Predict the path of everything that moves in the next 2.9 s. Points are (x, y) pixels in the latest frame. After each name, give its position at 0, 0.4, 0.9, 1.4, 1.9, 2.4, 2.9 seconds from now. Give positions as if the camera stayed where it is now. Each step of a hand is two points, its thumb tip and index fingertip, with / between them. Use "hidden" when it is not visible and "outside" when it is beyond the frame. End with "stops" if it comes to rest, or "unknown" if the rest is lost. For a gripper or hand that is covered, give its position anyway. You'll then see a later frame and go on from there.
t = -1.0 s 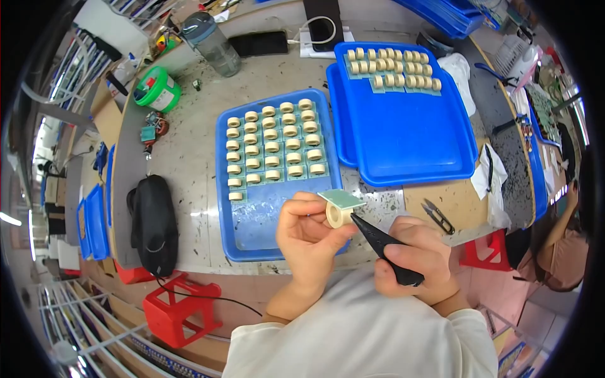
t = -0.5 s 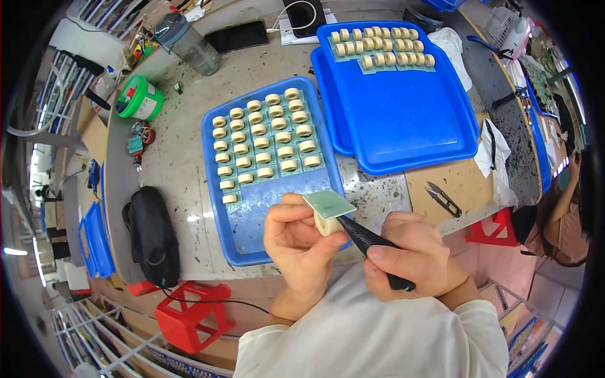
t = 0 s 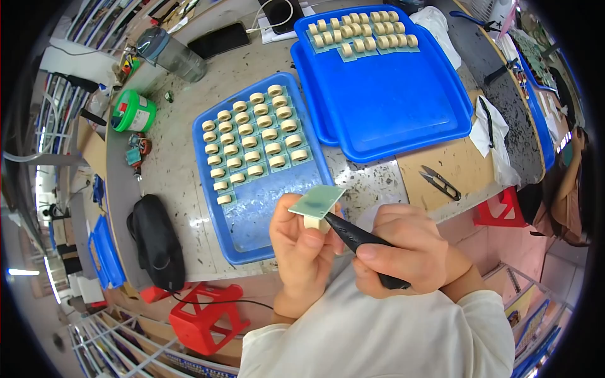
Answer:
cream ring on a green square board: (317, 207) (321, 213) (324, 202) (338, 200) (342, 204) stops
black cone-shaped glue piping bag: (365, 248) (374, 251) (405, 252) (390, 253) (388, 244) (396, 241) (393, 236)
left hand: (311, 239)/(304, 206) (296, 241)/(315, 209) (290, 220)/(318, 189) (332, 232)/(322, 192) (358, 235)/(318, 200) (336, 235)/(321, 200) (311, 233)/(331, 205)
right hand: (356, 247)/(365, 245) (367, 254)/(383, 249) (392, 265)/(412, 250) (380, 265)/(402, 255) (377, 253)/(393, 244) (384, 246)/(401, 241) (381, 239)/(401, 235)

